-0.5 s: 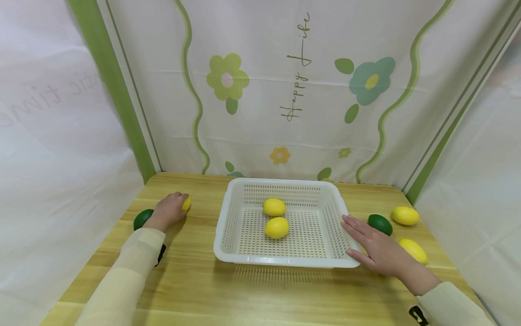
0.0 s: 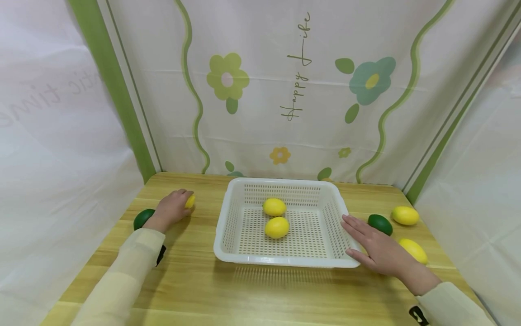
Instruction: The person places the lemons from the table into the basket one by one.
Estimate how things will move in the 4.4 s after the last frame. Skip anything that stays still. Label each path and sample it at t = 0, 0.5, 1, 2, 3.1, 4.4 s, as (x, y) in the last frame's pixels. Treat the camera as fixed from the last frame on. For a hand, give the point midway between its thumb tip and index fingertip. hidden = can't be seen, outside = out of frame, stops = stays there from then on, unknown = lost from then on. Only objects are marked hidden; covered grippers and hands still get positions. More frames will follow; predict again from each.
yellow lemon: (187, 201) (191, 196) (199, 194) (217, 190) (244, 192) (255, 204)
left hand: (190, 202) (193, 198) (201, 194) (218, 188) (246, 192) (257, 206)

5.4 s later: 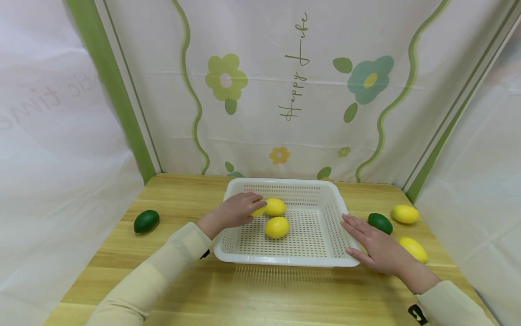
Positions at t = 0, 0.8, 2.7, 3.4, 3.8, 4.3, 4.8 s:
yellow lemon: (256, 210) (256, 213) (250, 226) stops
left hand: (259, 212) (258, 216) (249, 213) (234, 204) (222, 200) (207, 199) (184, 199)

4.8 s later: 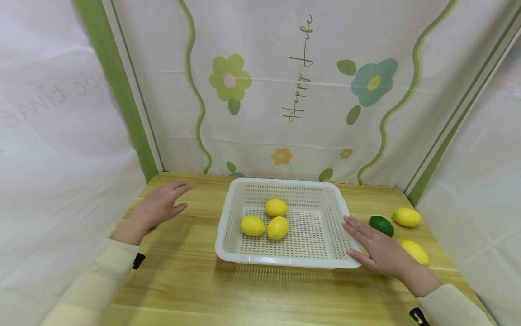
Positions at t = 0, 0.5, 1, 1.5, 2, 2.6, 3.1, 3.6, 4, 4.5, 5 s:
dark green lime: (149, 219) (149, 219) (149, 219) (149, 219) (152, 217) (153, 217) (154, 217) (155, 218) (155, 218) (158, 213) (164, 208)
left hand: (187, 198) (169, 201) (159, 207) (157, 212) (155, 215) (155, 217) (156, 217) (155, 218) (155, 218) (160, 213) (165, 208)

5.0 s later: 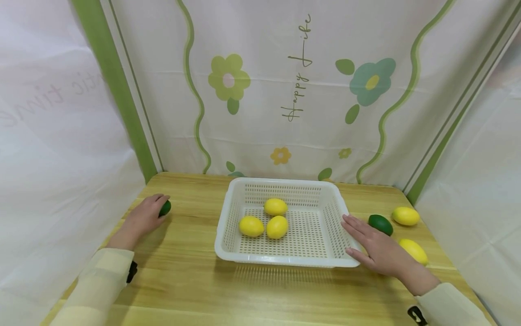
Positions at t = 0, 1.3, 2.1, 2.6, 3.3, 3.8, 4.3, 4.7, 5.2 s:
dark green lime: (163, 208) (180, 200) (192, 191) (204, 188) (226, 188) (243, 193) (250, 196) (253, 198) (253, 202)
left hand: (164, 208) (181, 199) (193, 191) (205, 186) (227, 187) (244, 194) (252, 197) (255, 200) (257, 204)

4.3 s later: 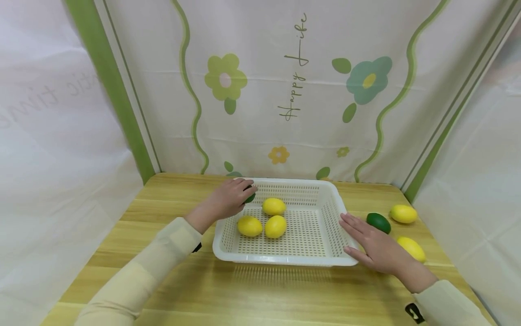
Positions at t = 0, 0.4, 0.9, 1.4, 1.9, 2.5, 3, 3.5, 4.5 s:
dark green lime: (247, 196) (250, 198) (251, 201) (252, 205) (251, 206) (256, 207) stops
left hand: (250, 197) (253, 200) (255, 204) (254, 207) (254, 209) (251, 206) (248, 204) (241, 203) (228, 218)

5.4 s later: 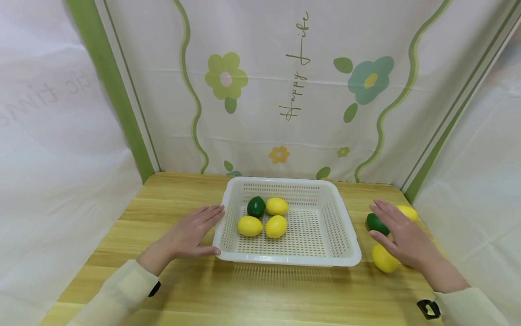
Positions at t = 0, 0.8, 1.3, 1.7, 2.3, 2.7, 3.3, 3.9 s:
right hand: (373, 221) (387, 223) (387, 232) (383, 240) (379, 248) (375, 250) stops

